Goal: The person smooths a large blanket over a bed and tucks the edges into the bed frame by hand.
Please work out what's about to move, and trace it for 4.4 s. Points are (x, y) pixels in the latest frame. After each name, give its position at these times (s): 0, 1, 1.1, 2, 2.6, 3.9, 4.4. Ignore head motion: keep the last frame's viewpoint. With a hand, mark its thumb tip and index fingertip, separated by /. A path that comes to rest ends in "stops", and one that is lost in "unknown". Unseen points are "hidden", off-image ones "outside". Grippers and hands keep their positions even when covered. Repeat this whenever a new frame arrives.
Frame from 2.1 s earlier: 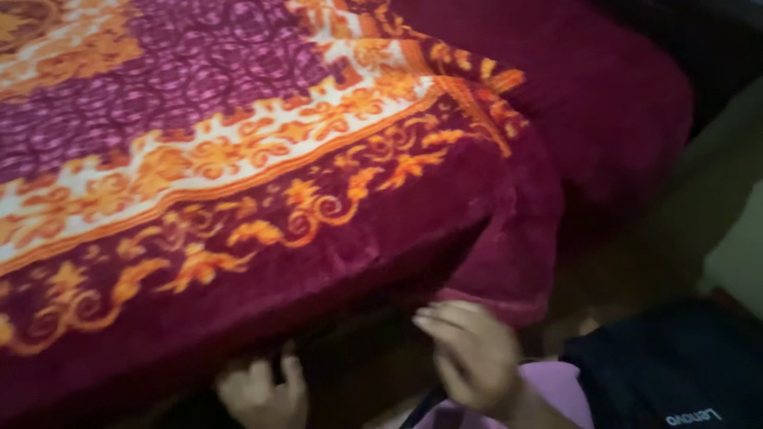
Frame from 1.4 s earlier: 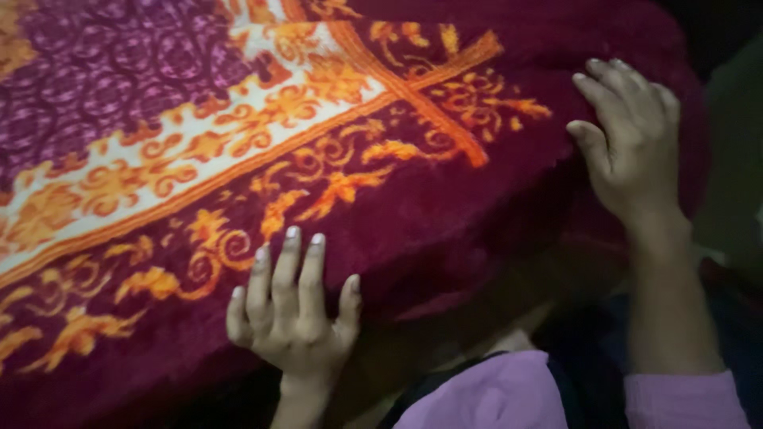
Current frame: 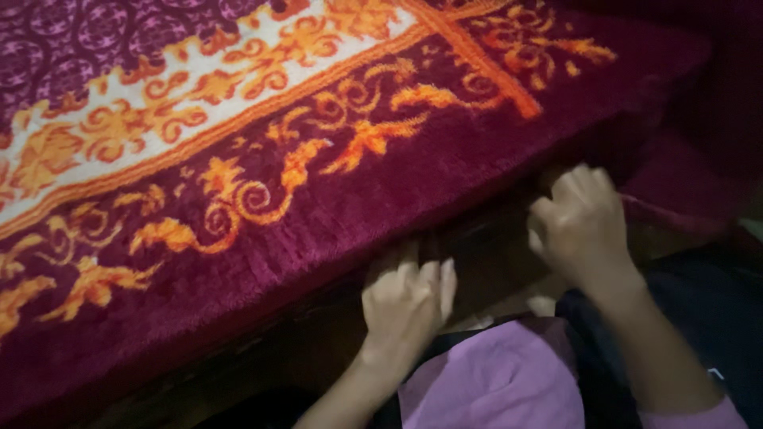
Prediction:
maroon blanket with orange floral pattern: (274, 137) (253, 154) (257, 152) (302, 122) (325, 103) stops
left hand: (446, 261)/(431, 277) (424, 291)/(404, 280) (402, 292)/(378, 299) (540, 246)/(514, 214) (547, 217)/(528, 222) (535, 221)/(522, 225) (537, 222)/(526, 211)
right hand: (538, 220)/(544, 218) (489, 254)/(466, 223) (495, 263)/(473, 237) (599, 174)/(600, 178) (595, 211)/(581, 188) (679, 174)/(752, 157) (693, 163)/(697, 145)

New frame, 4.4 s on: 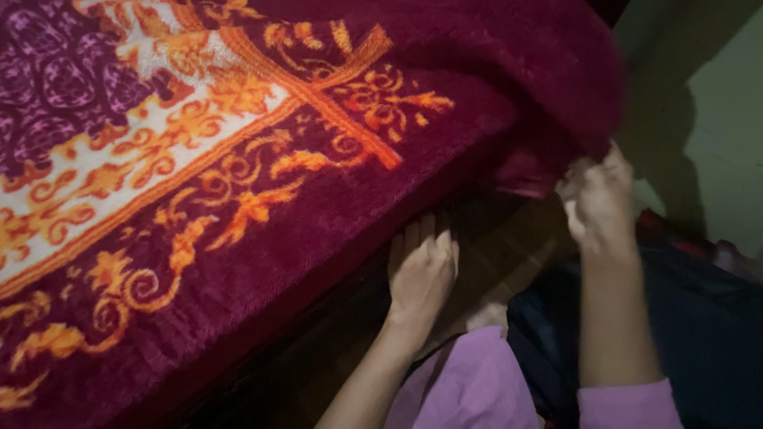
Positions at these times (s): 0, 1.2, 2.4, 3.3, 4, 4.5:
maroon blanket with orange floral pattern: (232, 161) (232, 159) (231, 159) (220, 168) (147, 198) (60, 258)
left hand: (452, 240)/(441, 232) (447, 242)/(443, 224) (451, 245)/(441, 227) (413, 263)/(400, 273) (344, 330)/(327, 322) (231, 399)/(220, 398)
right hand: (573, 163)/(573, 147) (546, 181)/(548, 167) (534, 200)/(523, 174) (494, 206)/(494, 202) (436, 228)/(447, 218) (371, 281)/(384, 263)

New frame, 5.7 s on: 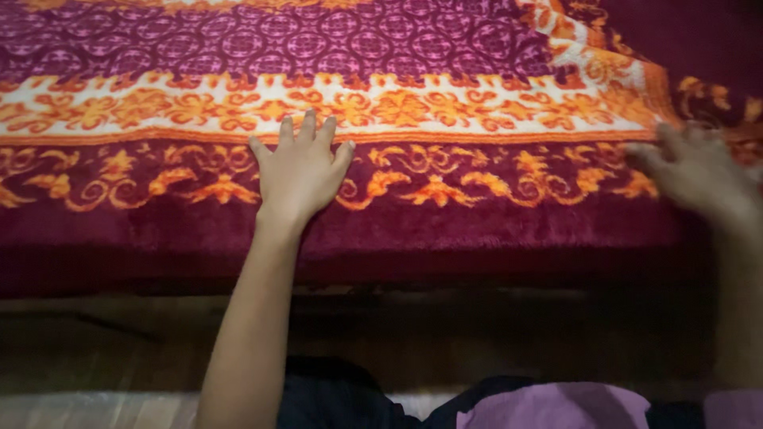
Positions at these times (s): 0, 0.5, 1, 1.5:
maroon blanket with orange floral pattern: (381, 131) (316, 141) (287, 139) (278, 118)
left hand: (349, 146)/(326, 118) (357, 151)/(332, 125) (233, 103)/(202, 97) (378, 174)/(359, 133)
right hand: (629, 146)/(667, 127) (515, 189)/(523, 148) (520, 190)/(525, 148) (486, 172)/(499, 131)

